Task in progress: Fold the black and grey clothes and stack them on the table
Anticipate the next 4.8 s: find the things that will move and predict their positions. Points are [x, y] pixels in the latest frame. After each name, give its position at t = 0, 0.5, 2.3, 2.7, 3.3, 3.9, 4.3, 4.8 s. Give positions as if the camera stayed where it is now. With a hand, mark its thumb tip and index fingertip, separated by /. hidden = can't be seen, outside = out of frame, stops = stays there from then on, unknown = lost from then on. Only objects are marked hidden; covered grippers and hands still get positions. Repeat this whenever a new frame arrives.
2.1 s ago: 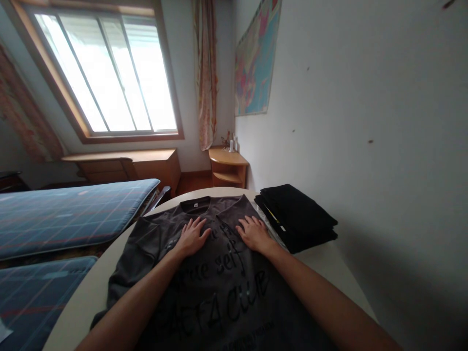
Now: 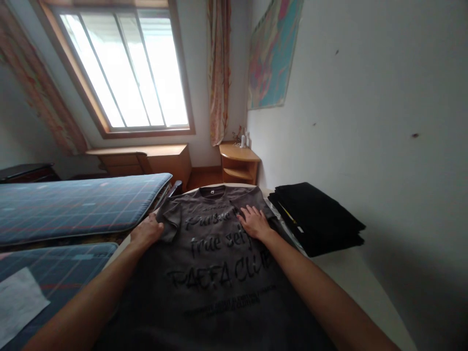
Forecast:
dark grey printed T-shirt: [216, 268] [215, 283] [216, 279] [215, 284] [219, 281] [218, 277] stops
left hand: [159, 222]/[154, 217] [143, 239]/[152, 232] [145, 244]/[149, 241] [152, 244]/[153, 236] [207, 260]/[207, 240] [231, 249]/[226, 232] [229, 249]/[226, 232] [225, 247]/[227, 233]
right hand: [238, 216]/[242, 209] [249, 239]/[252, 227] unknown

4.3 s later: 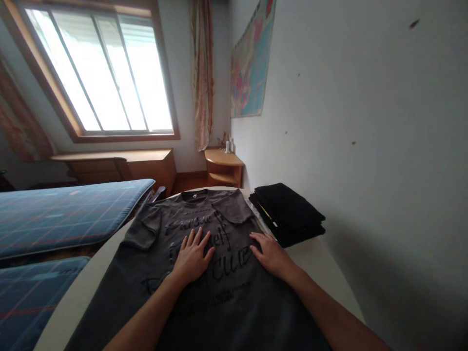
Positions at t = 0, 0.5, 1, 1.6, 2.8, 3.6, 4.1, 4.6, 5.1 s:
dark grey printed T-shirt: [200, 271] [201, 272] [201, 272] [203, 270] [193, 269] [181, 275] [177, 282] [176, 283] [176, 279]
left hand: [212, 248]/[209, 232] [208, 247]/[211, 233] [209, 249]/[210, 233] [228, 233]/[229, 223] [210, 216]/[212, 205] [209, 233]/[210, 221] [204, 247]/[207, 234] [205, 267]/[210, 251] [240, 338]/[258, 314]
right hand: [252, 246]/[249, 236] [260, 243]/[257, 230] [257, 247]/[256, 234] [258, 245]/[255, 236] [247, 302]/[232, 255] unknown

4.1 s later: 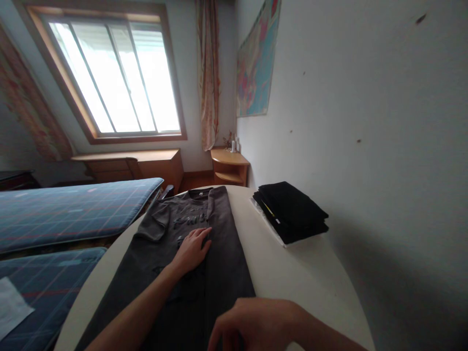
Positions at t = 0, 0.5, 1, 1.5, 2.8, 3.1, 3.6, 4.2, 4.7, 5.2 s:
dark grey printed T-shirt: [184, 270] [184, 271] [183, 268] [185, 261] [218, 266] [214, 266] [211, 265] [210, 264] [210, 264] [215, 261]
left hand: [209, 241]/[212, 229] [210, 259]/[214, 245] [241, 321]/[258, 301] [259, 318]/[252, 315] [194, 230]/[196, 223] [167, 230]/[169, 226] [168, 232]/[170, 227] [164, 231]/[162, 232] [164, 232]/[162, 232] [176, 233]/[178, 235]
right hand: outside outside/[224, 323] [245, 243]/[241, 240] [229, 209]/[232, 213] [230, 214]/[236, 212] [204, 216]/[204, 210] [190, 226]/[197, 216] [175, 234]/[186, 218] [182, 225]/[196, 212] [182, 212]/[189, 206]

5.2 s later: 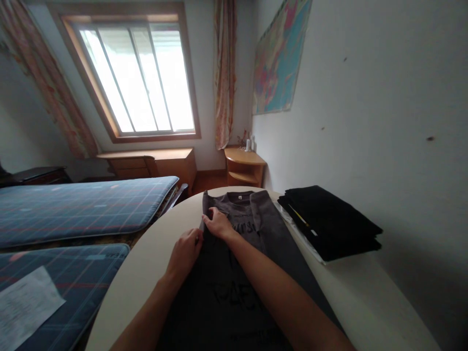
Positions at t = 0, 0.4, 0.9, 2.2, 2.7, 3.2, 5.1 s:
dark grey printed T-shirt: [241, 273] [246, 272] [251, 270] [258, 276] [261, 281] [258, 279] [256, 284]
left hand: [199, 239]/[201, 242] [208, 245]/[212, 247] [229, 279]/[231, 263] outside/[273, 307] outside [221, 243]/[225, 235] outside
right hand: [203, 215]/[210, 209] [215, 221]/[214, 204] [235, 221]/[229, 208] [243, 230]/[242, 226] [248, 240]/[244, 234] [272, 229]/[270, 223] [256, 283]/[244, 274]

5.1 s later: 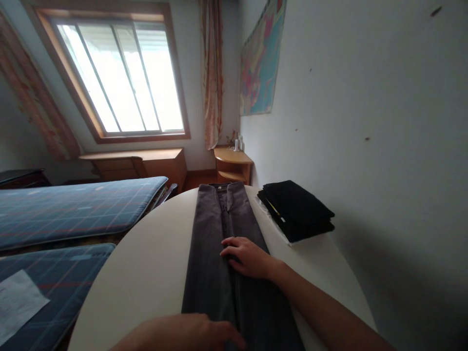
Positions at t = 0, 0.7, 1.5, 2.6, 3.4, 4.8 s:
dark grey printed T-shirt: [229, 261] [231, 256] [230, 255] [227, 249] [230, 255] [228, 254]
left hand: outside [227, 317]/[235, 307] [263, 347]/[262, 336] [250, 322]/[252, 276] [193, 245]/[191, 236] [201, 235]/[204, 229]
right hand: [231, 263]/[221, 257] [251, 263]/[242, 264] [245, 273]/[232, 265] [226, 212]/[230, 205] [264, 242]/[262, 234] [233, 204]/[238, 206]

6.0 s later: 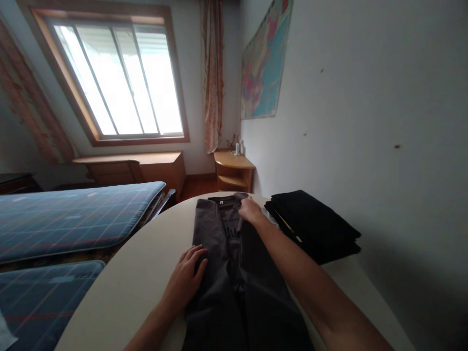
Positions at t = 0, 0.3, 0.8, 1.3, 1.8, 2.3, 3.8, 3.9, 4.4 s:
dark grey printed T-shirt: [234, 275] [235, 275] [234, 269] [235, 265] stops
left hand: [204, 259]/[207, 251] [208, 242]/[210, 237] [238, 208]/[238, 204] [241, 210]/[238, 201] [245, 202]/[241, 193] [236, 201]/[233, 199] [224, 207]/[222, 207] [230, 207]/[226, 211] [229, 209]/[225, 211]
right hand: [242, 210]/[241, 204] [232, 225]/[233, 209] [236, 237]/[240, 229] [244, 235]/[241, 227] [248, 232]/[243, 223] [240, 240]/[236, 231] [235, 233]/[231, 221] [234, 233]/[231, 221] [227, 237]/[231, 221]

